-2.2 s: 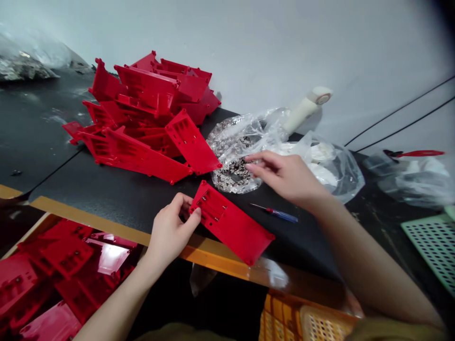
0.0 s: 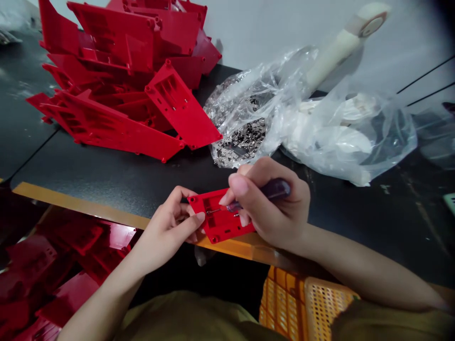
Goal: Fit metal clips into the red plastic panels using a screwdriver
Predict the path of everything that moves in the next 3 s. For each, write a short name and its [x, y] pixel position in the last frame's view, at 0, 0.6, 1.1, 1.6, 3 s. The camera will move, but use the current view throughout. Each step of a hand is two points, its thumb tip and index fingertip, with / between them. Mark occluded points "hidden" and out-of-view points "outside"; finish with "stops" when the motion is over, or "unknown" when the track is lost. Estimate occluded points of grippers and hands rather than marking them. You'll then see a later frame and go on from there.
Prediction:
small purple-handled screwdriver: [250, 198] [253, 203] [246, 201] [277, 170] [246, 182]
left hand: [206, 211]/[197, 206] [207, 211]/[199, 205] [210, 212]/[201, 203] [210, 212]/[201, 203] [211, 212]/[205, 201]
right hand: [231, 177]/[250, 205] [221, 193]/[249, 211] [216, 189]/[247, 209] [251, 139]/[258, 163] [217, 163]/[238, 184]

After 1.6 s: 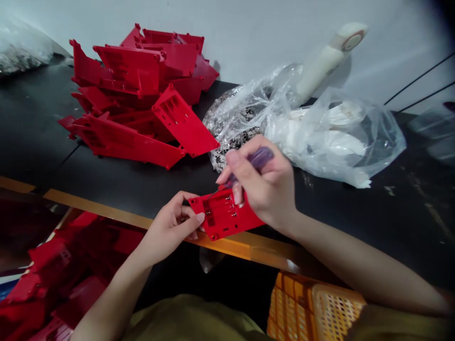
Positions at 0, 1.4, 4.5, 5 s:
red plastic panel: [235, 210] [230, 212] [206, 215] [226, 218]
small purple-handled screwdriver: [245, 170] [231, 182] hidden hidden
left hand: [208, 212]/[201, 204] [208, 212]/[205, 203] [192, 212]/[194, 205] [193, 215]/[195, 206]
right hand: [230, 148]/[241, 166] [210, 167]/[229, 185] unknown

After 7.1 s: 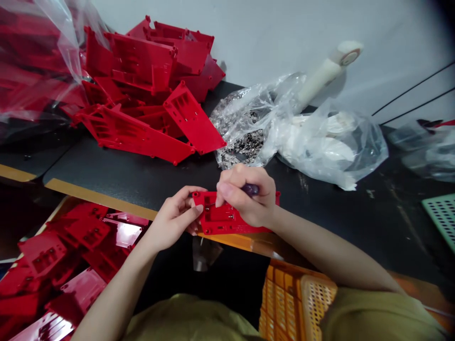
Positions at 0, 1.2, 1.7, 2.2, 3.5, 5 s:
red plastic panel: [234, 214] [240, 213] [238, 214] [237, 214] [243, 209] [242, 222]
small purple-handled screwdriver: [243, 192] [235, 178] [231, 176] [232, 182] [266, 176] [224, 184]
left hand: [205, 205]/[206, 194] [208, 205]/[207, 195] [207, 204]/[208, 194] [208, 205]/[207, 196] [214, 202]/[205, 186] [203, 203]/[200, 191]
right hand: [215, 187]/[235, 203] [222, 151]/[236, 170] [221, 153]/[236, 169] [217, 167]/[234, 184] [260, 139]/[256, 167] [211, 199]/[213, 193]

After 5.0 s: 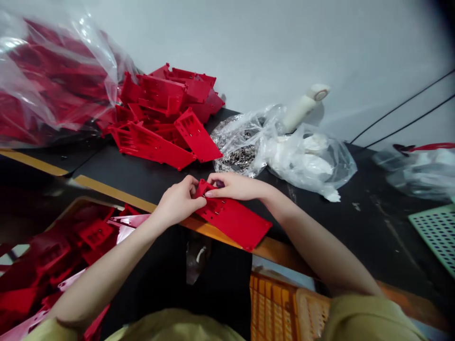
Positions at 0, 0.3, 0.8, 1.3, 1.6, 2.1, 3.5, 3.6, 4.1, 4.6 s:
red plastic panel: [232, 218] [217, 214] [224, 191] [233, 234] [226, 218] [209, 209] [189, 203] stops
small purple-handled screwdriver: [218, 185] [230, 176] [254, 208] [243, 216] [235, 212] [216, 219] [234, 210] [223, 219] [211, 223] [212, 224]
left hand: [201, 200]/[199, 191] [199, 187]/[197, 182] [211, 203]/[209, 205] [215, 250]/[218, 249] [208, 232]/[206, 225] [214, 237]/[204, 230] [190, 231]/[191, 229] stops
right hand: [207, 196]/[209, 193] [214, 184]/[221, 184] [240, 205]/[237, 204] [228, 234]/[230, 237] [231, 219]/[234, 227] [214, 222]/[217, 221] [230, 212]/[223, 209] [219, 222]/[214, 220] [210, 226]/[206, 228] [210, 228]/[207, 228]

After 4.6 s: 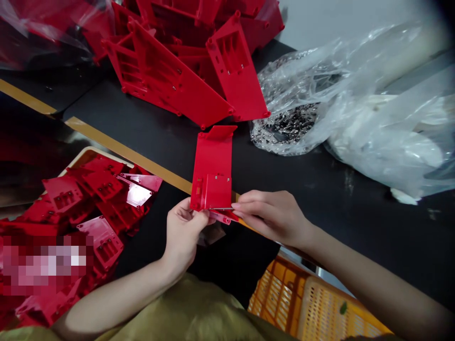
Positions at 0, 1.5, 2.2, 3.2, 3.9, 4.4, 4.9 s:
small purple-handled screwdriver: [242, 208] [246, 213] [261, 216] [257, 210] [252, 210] [253, 209] [247, 210]
left hand: [211, 208]/[210, 207] [210, 199]/[209, 208] [205, 208]/[206, 210] [228, 208]/[232, 184] [219, 202]/[224, 186] [216, 197]/[227, 182] [213, 196]/[233, 182]
right hand: [239, 213]/[234, 211] [233, 212]/[245, 226] [255, 220]/[249, 218] [249, 211]/[243, 211] [245, 209]/[245, 211] [244, 209]/[244, 213] [244, 211]/[246, 216]

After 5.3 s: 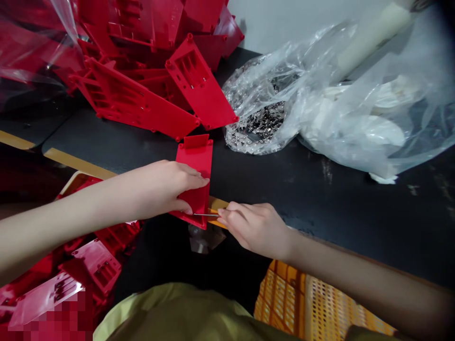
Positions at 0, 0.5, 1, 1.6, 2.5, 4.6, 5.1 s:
red plastic panel: [193, 180] [192, 178] [192, 179] [190, 179] [188, 179] [196, 165] [196, 165]
small purple-handled screwdriver: [225, 215] [227, 214] [230, 210] [228, 206] [213, 199] hidden hidden
left hand: [190, 204]/[207, 189] [193, 208]/[204, 191] [195, 205]/[208, 181] [200, 201]/[208, 180] [175, 215]/[181, 211] [189, 202]/[197, 202] [188, 202]/[196, 198]
right hand: [223, 218]/[223, 218] [221, 215]/[227, 220] [219, 209]/[227, 217] [220, 201]/[232, 213] [198, 202]/[209, 203] unknown

